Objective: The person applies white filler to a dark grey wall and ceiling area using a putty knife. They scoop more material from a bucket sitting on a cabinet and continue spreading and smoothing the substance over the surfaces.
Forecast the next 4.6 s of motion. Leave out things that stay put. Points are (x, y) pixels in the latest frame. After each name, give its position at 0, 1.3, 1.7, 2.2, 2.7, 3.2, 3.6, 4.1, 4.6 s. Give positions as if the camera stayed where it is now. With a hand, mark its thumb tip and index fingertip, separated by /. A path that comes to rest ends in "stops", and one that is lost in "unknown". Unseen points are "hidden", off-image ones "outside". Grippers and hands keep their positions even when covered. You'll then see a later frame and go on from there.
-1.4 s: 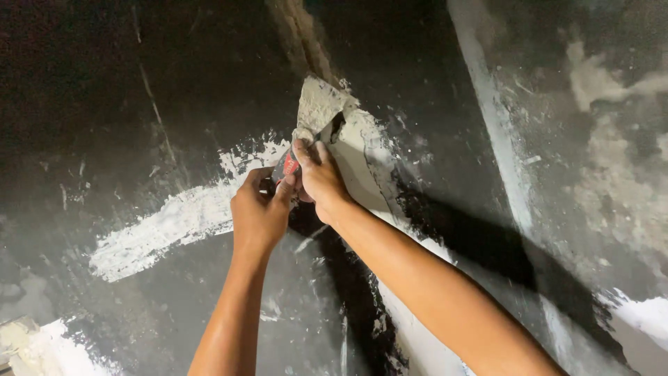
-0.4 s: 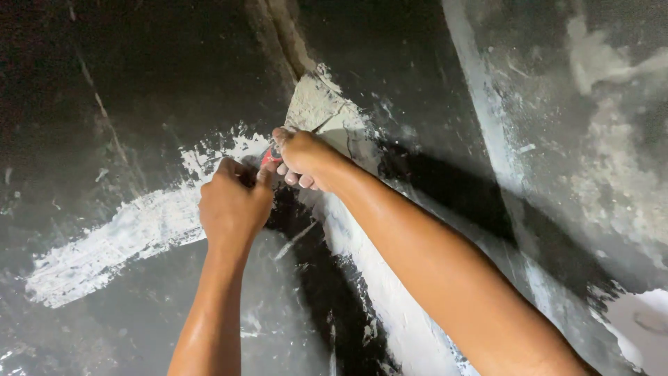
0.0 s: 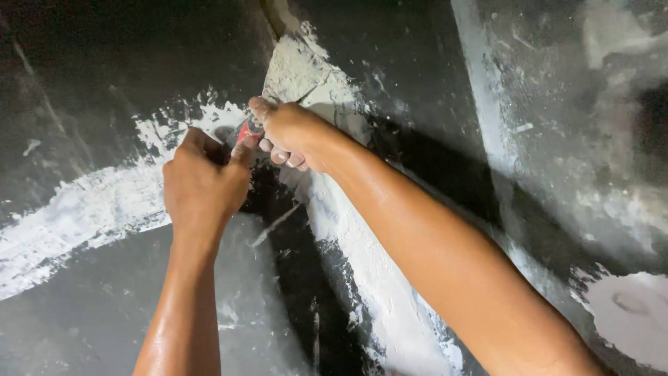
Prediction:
putty knife with red and black handle: (273, 100) (218, 179) (327, 158) (379, 131) (370, 85) (374, 78) (378, 96) (410, 98) (377, 125)
left hand: (253, 142)/(220, 161) (204, 230)/(182, 251) (306, 276)/(290, 270) (287, 308)/(281, 292) (288, 312)/(284, 300) (290, 306)/(286, 296) (290, 307)/(287, 297) (289, 310)/(284, 301) (286, 313)/(282, 306)
right hand: (252, 102)/(253, 135) (201, 185)/(228, 225) (325, 186)/(322, 202) (388, 139)/(391, 137) (379, 88)/(388, 91) (380, 75)/(392, 88) (387, 102)/(405, 104) (414, 120)/(427, 100) (393, 119)/(383, 131)

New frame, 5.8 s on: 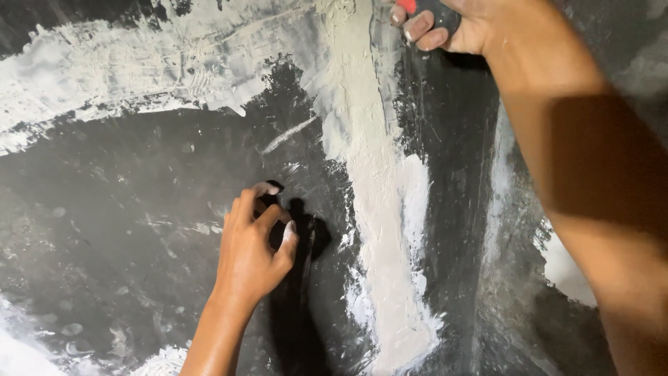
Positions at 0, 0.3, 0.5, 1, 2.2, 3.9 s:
putty knife with red and black handle: (420, 6) (435, 5) (428, 10) (409, 29) (378, 84) (414, 11)
left hand: (290, 229)/(283, 221) (289, 229)/(284, 221) (289, 229)/(284, 221) (288, 231)/(284, 222) (290, 229)/(286, 218) (291, 198)/(283, 176)
right hand: outside outside outside/(415, 6) (415, 2)/(398, 26) (377, 111)/(391, 100) (438, 22)/outside

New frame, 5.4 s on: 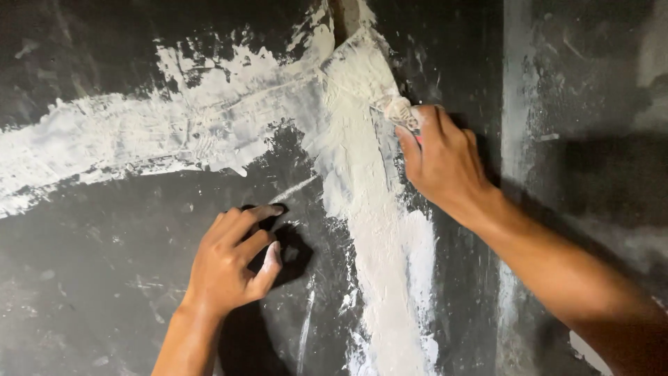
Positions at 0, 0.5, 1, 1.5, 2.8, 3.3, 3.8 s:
putty knife with red and black handle: (388, 100) (424, 207) (402, 158) (434, 120) (425, 187) (404, 184) (430, 207)
right hand: (402, 132)/(414, 116) (439, 226)/(449, 213) (414, 186)/(421, 171) (448, 143)/(463, 134) (441, 200)/(448, 181) (418, 188)/(426, 175) (446, 211)/(452, 207)

